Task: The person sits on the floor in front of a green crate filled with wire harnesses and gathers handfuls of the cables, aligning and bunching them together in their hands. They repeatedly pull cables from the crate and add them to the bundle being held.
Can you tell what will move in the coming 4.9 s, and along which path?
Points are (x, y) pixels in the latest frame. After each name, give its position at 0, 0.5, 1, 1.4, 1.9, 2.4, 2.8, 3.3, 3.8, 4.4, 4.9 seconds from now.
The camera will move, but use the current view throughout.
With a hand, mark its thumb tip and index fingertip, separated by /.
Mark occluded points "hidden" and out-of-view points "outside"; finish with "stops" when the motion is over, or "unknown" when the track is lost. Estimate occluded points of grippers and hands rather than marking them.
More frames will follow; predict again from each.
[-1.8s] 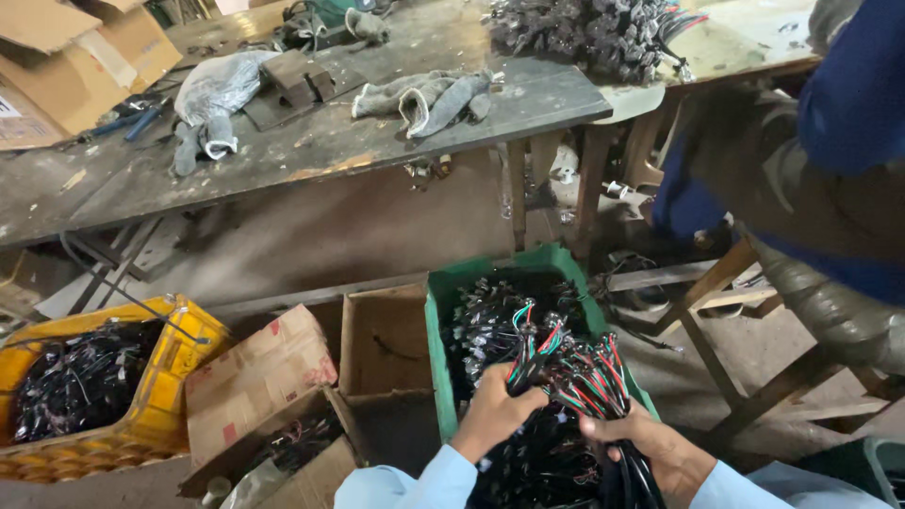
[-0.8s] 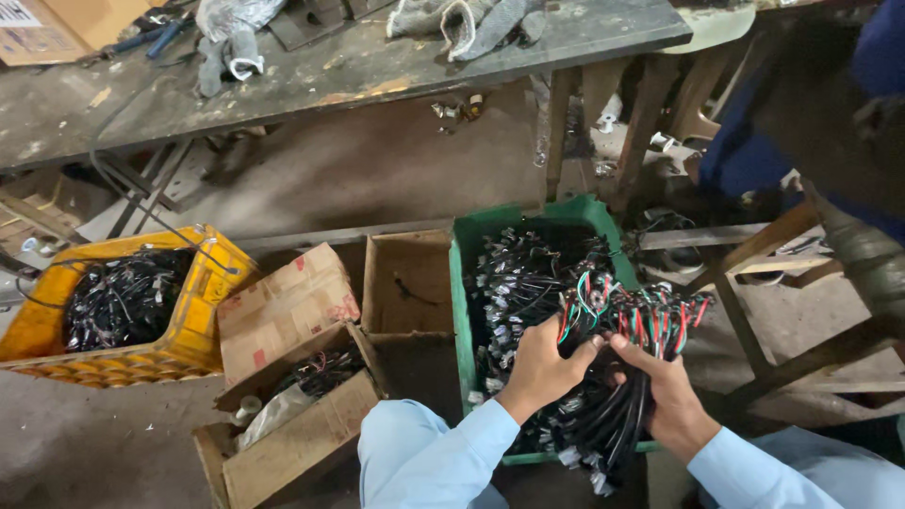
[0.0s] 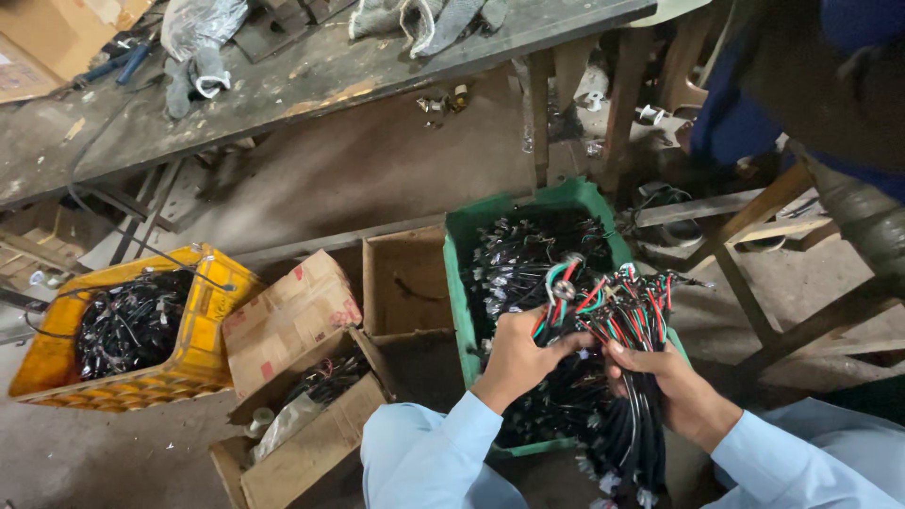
large bundle of black wire harnesses: (638, 373) (639, 378) (637, 374) (653, 356) (635, 365) (634, 369) (632, 375) (633, 376) (630, 373) (632, 380) (640, 373)
small bunch of black wire harnesses: (553, 320) (538, 316) (531, 321) (552, 325) (574, 342) (537, 316) (539, 319) (539, 343) (541, 339) (541, 337) (520, 351)
left hand: (588, 345)/(577, 320) (566, 351)/(561, 329) (571, 359)/(555, 339) (573, 326)/(576, 340) (592, 346)/(596, 362) (576, 331)/(576, 311) (579, 349)/(566, 334) (576, 359)/(570, 339) (568, 371)/(569, 351) (563, 379)/(564, 360) (519, 324)/(545, 304)
right hand: (615, 346)/(610, 342) (608, 355)/(609, 349) (600, 374)/(603, 352) (624, 319)/(629, 316) (602, 344)/(603, 337) (606, 348)/(603, 331) (605, 363)/(597, 341) (601, 376)/(593, 341) (597, 378)/(590, 344) (605, 394)/(591, 352) (615, 346)/(613, 338)

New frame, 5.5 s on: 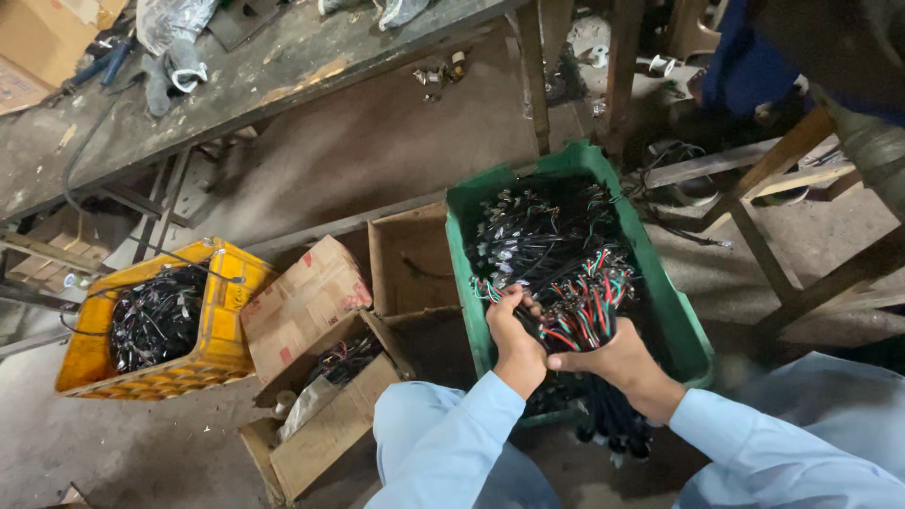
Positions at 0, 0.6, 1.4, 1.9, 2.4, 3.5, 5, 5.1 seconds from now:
large bundle of black wire harnesses: (597, 346) (603, 354) (632, 342) (626, 351) (609, 327) (605, 323) (620, 345) (615, 346)
small bunch of black wire harnesses: (520, 314) (525, 307) (508, 279) (506, 286) (531, 297) (531, 307) (526, 301) (524, 305)
left hand: (515, 290)/(516, 292) (525, 279)/(534, 290) (533, 277)/(530, 277) (537, 288)/(526, 272) (561, 300)/(543, 291) (544, 295)/(543, 289) (554, 310)/(559, 300) (555, 313)/(563, 299)
right hand: (556, 360)/(561, 337) (570, 350)/(576, 333) (594, 351)/(602, 333) (592, 363)/(588, 337) (583, 347)/(586, 329) (576, 359)/(572, 331) (584, 356)/(596, 334) (582, 358)/(589, 341)

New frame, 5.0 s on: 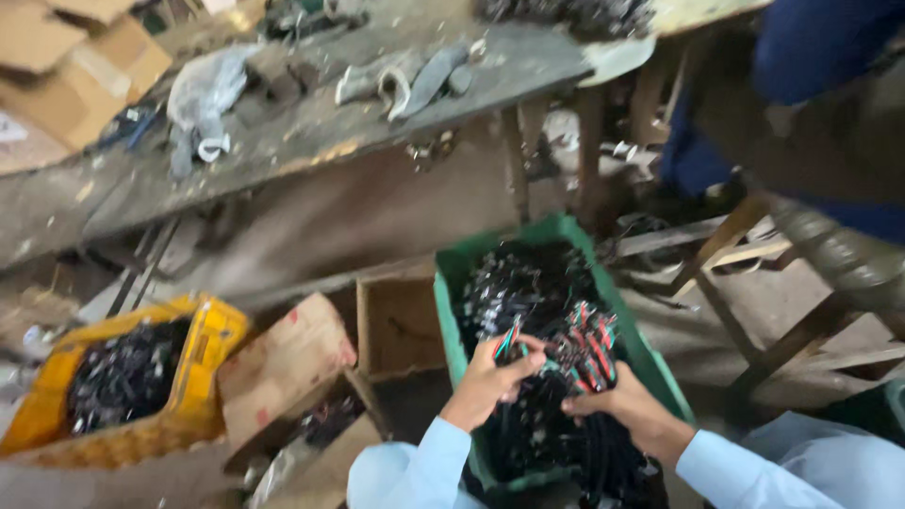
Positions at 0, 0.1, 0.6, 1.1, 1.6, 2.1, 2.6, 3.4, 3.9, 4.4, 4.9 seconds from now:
large bundle of black wire harnesses: (600, 399) (595, 399) (601, 389) (606, 388) (585, 391) (599, 378) (608, 371) (624, 378) (609, 391) (592, 375) (578, 361)
left hand: (538, 362)/(542, 354) (538, 365)/(545, 352) (513, 346)/(521, 331) (534, 352)/(532, 327) (539, 355)/(536, 333) (538, 351)/(543, 332) (497, 344)/(490, 298) (520, 334)/(521, 315) (516, 352)/(515, 346) (547, 330)/(545, 324) (530, 342)/(527, 333)
right hand: (567, 409)/(577, 389) (565, 411)/(571, 395) (571, 389)/(573, 369) (581, 380)/(578, 361) (556, 393)/(554, 375) (567, 387)/(569, 367) (583, 394)/(587, 375) (593, 398)/(597, 376) (584, 418)/(585, 391) unknown

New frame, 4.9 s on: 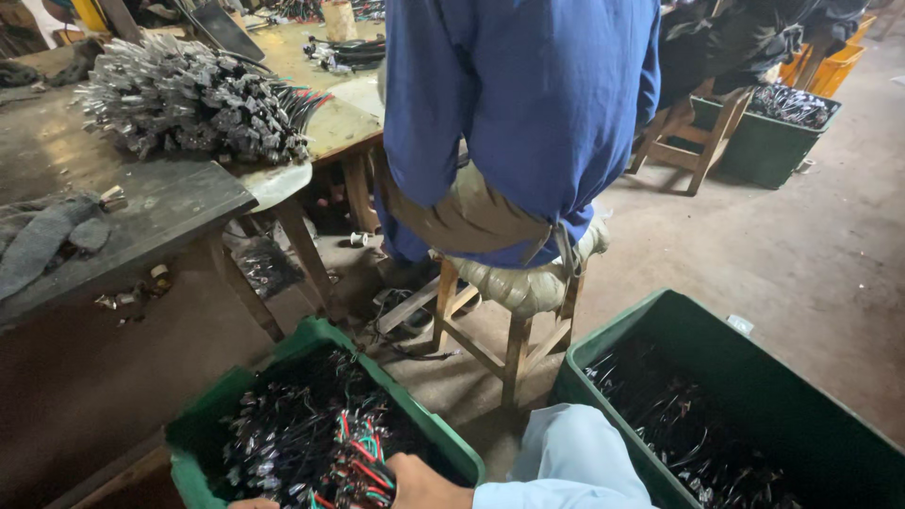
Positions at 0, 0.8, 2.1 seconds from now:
large bundle of black wire harnesses: (361, 474) outside (368, 500)
left hand: (309, 480)/(302, 471) outside outside
right hand: (374, 504)/(372, 483) outside outside/(374, 499)

